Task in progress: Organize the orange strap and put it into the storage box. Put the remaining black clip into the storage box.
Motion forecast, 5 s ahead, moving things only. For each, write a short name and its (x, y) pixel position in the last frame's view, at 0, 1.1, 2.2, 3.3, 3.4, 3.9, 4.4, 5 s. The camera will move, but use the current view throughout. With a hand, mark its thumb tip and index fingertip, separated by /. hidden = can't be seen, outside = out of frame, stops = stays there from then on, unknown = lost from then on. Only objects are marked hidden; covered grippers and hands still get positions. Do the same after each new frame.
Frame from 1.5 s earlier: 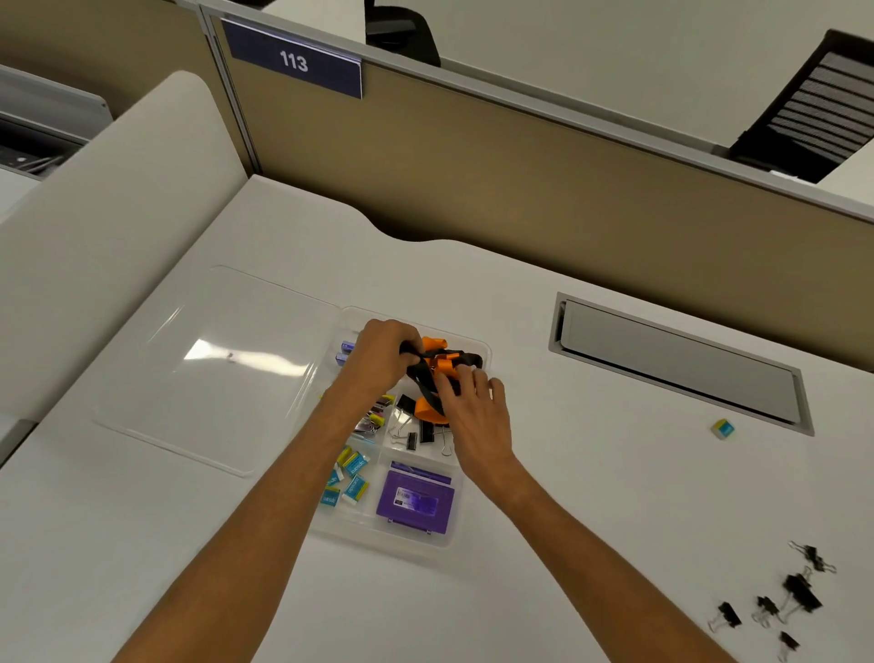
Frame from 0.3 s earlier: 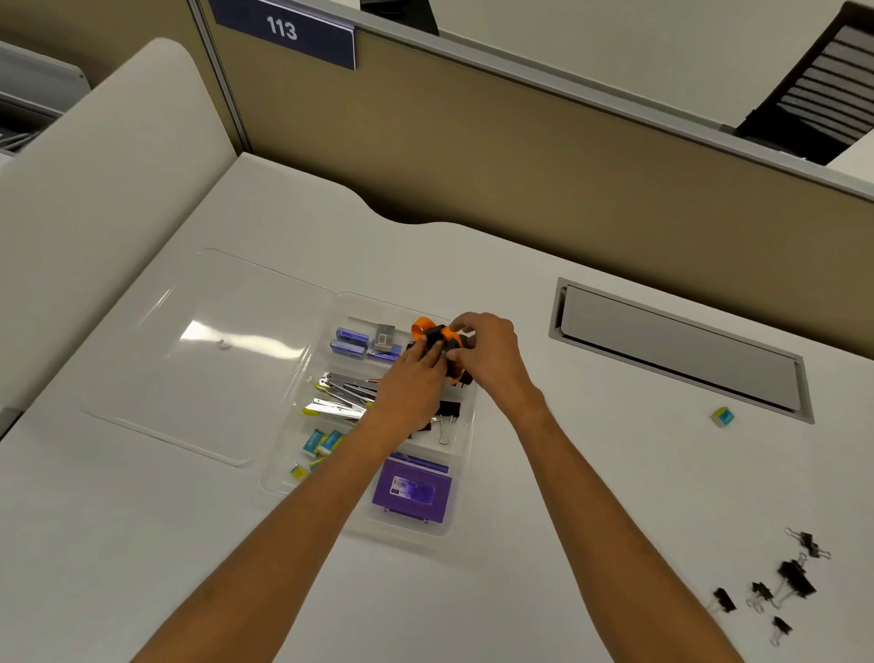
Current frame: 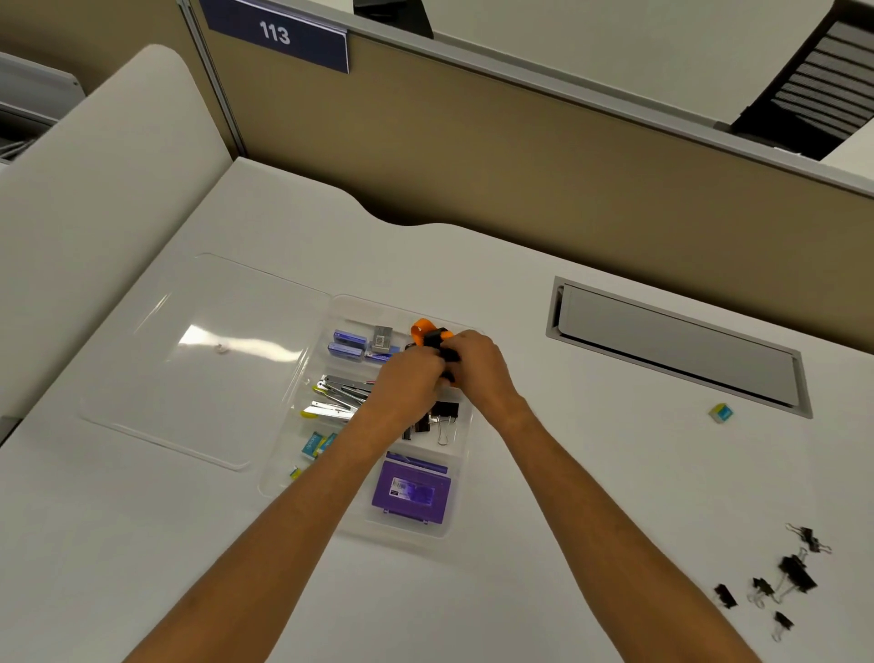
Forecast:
large black binder clip: (798, 574) (798, 574) (798, 574) (793, 570) (791, 572) (792, 589) (775, 575) (771, 566)
bunch of small black binder clips: (743, 592) (743, 592) hidden (770, 606) (773, 606) (792, 606) hidden hidden
left hand: (441, 374)/(448, 358) (441, 337)/(426, 309) (717, 570)/(694, 504) (747, 606)/(752, 592) (753, 603)/(758, 584) (768, 599)/(781, 587) (741, 576)/(745, 574) (728, 570)/(746, 575)
right hand: (446, 361)/(442, 358) (477, 355)/(506, 318) (753, 553)/(784, 532) (787, 591)/(793, 564) (784, 593)/(793, 569) (776, 602)/(794, 585) (770, 591)/(782, 578) (771, 588)/(781, 576)

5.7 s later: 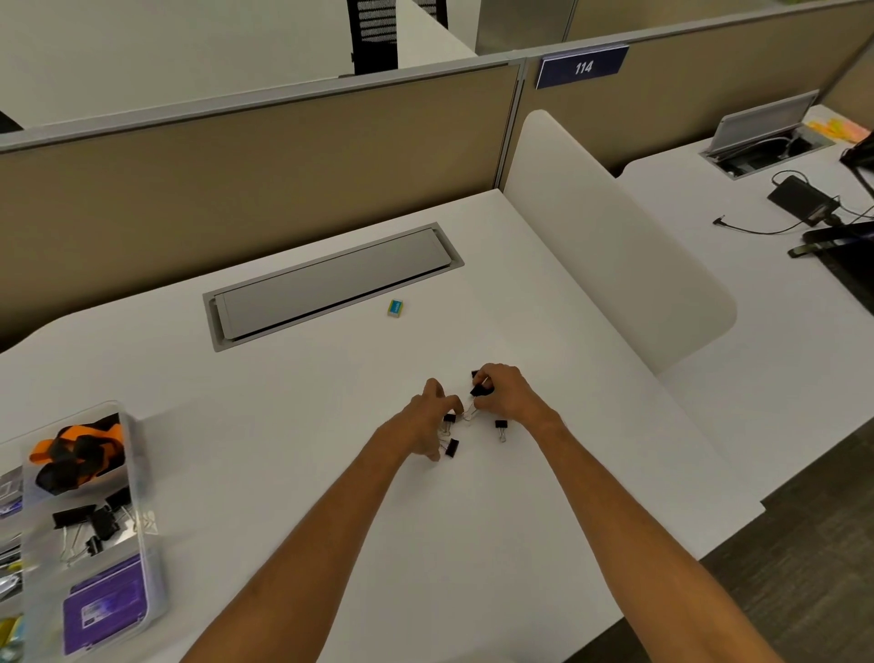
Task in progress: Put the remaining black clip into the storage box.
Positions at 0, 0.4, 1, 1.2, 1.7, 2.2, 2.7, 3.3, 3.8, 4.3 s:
large black binder clip: (481, 388) (491, 386) (487, 417) (488, 425) (489, 421) (435, 420) (302, 465) (85, 543) (77, 523) hidden
bunch of small black binder clips: (451, 433) (449, 430) (452, 435) (444, 435) (424, 434) (399, 434) (267, 476) (52, 555) (55, 550) hidden
left hand: (436, 460)/(455, 415) (448, 446)/(450, 425) (441, 439)/(444, 423) (447, 439)/(449, 416) (430, 419)/(441, 417) (378, 412)/(409, 399) (231, 460)/(256, 434) (8, 539)/(34, 524) outside/(33, 516) (117, 476)/(136, 462)
right hand: (481, 403)/(478, 387) (486, 390)/(487, 380) (483, 401)/(477, 405) (486, 414)/(470, 410) (490, 401)/(473, 407) (432, 394)/(418, 402) (316, 425)/(280, 431) (106, 471)/(65, 507) (107, 457)/(106, 477) (272, 453)/(270, 449)

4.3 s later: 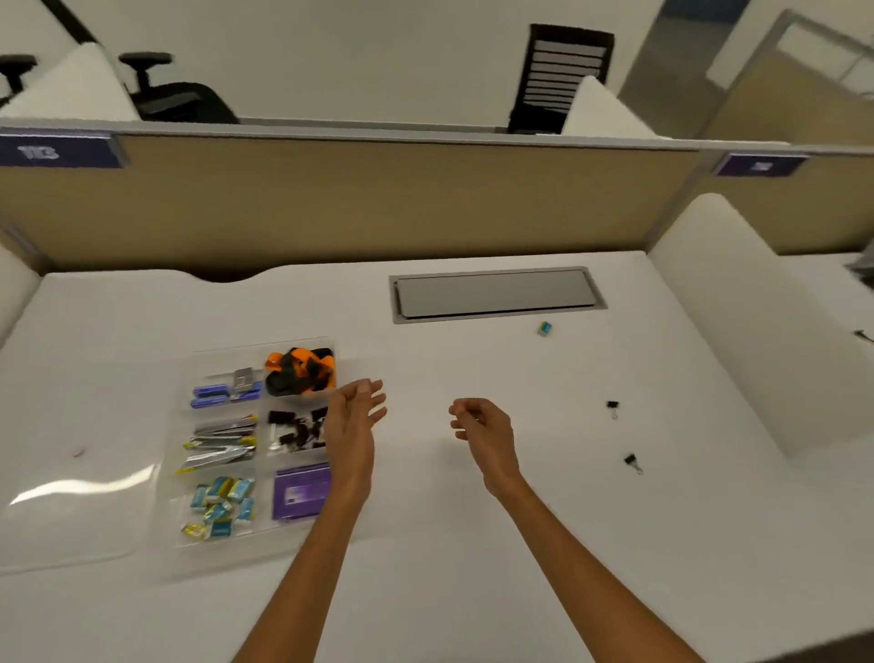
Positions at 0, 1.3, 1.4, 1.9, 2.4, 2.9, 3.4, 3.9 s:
small black binder clip: (612, 406) (613, 409) (614, 411) (596, 408) (394, 406) (290, 425) hidden hidden
small black binder clip: (631, 461) (641, 457) (641, 455) (622, 433) (434, 410) (317, 431) hidden hidden
left hand: (374, 388)/(379, 385) (616, 407)/(613, 405) (626, 413)/(615, 406) (595, 411)/(602, 402) (385, 414)/(385, 400) (289, 439)/(284, 425) (298, 417)/(287, 390) (446, 385)/(436, 362)
right hand: (466, 411)/(462, 409) (638, 459)/(646, 455) (638, 457)/(648, 455) (618, 439)/(629, 430) (423, 420)/(428, 409) (311, 426)/(317, 414) (321, 421)/(325, 395) (477, 368)/(486, 351)

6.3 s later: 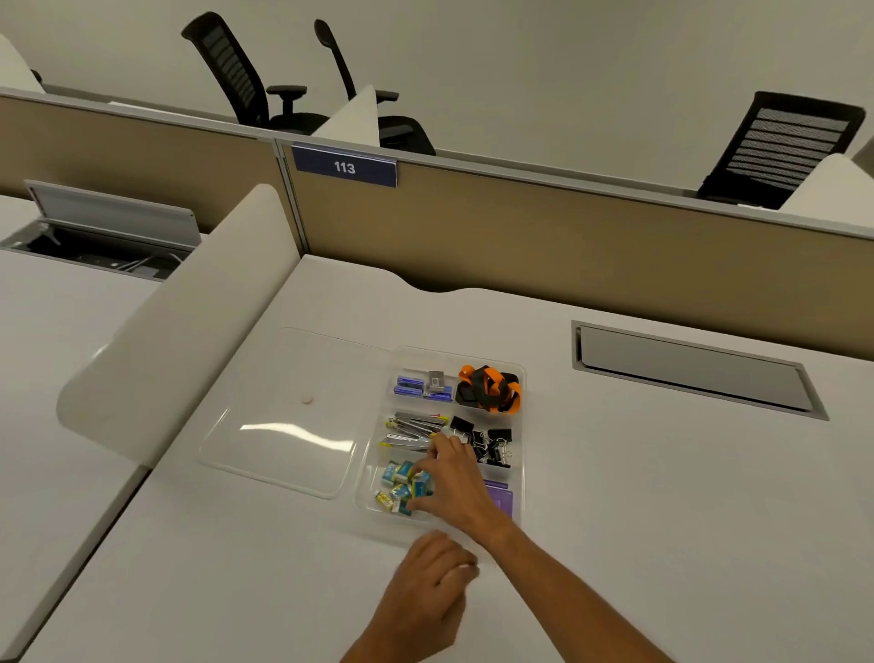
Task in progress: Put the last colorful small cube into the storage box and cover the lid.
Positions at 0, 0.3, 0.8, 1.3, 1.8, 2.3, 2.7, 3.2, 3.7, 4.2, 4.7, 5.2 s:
clear plastic lid: (296, 409) (296, 409) (295, 409) (289, 398) (403, 399) (424, 419) (443, 434) (442, 435) (447, 435) (453, 436) (440, 439) (447, 442)
left hand: (455, 579)/(469, 567) (282, 481)/(274, 478) (252, 478)/(261, 490) (266, 464)/(248, 454) (365, 491)/(380, 458) (431, 559)/(452, 515) (429, 559)/(463, 525) (416, 480)/(420, 466) (367, 437)/(361, 434) (368, 441)/(368, 427) (366, 433)/(362, 424) (368, 449)/(368, 434)
right hand: (401, 501)/(413, 466) (436, 466)/(446, 437) (497, 454)/(503, 439) (509, 469)/(515, 458) (521, 438)/(519, 431) (499, 451)/(506, 431) (512, 489)/(532, 473) (507, 495)/(526, 479) (508, 501)/(528, 476) (509, 501)/(531, 478) (504, 503)/(521, 481) (519, 499)/(530, 487)

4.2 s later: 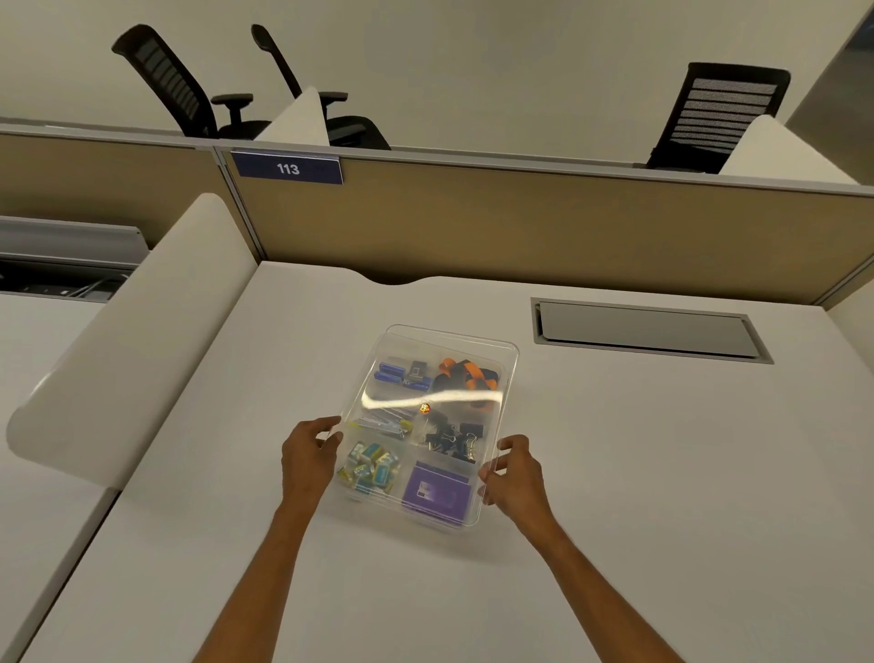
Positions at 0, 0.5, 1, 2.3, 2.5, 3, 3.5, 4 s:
left hand: (337, 435)/(336, 421) (333, 426)/(330, 419) (338, 442)/(336, 428) (360, 410)/(346, 381) (390, 393)/(372, 360) (407, 399)/(384, 360) stops
right hand: (478, 473)/(497, 449) (473, 476)/(488, 453) (488, 470)/(498, 458) (455, 419)/(486, 378) (428, 398)/(458, 360) stops

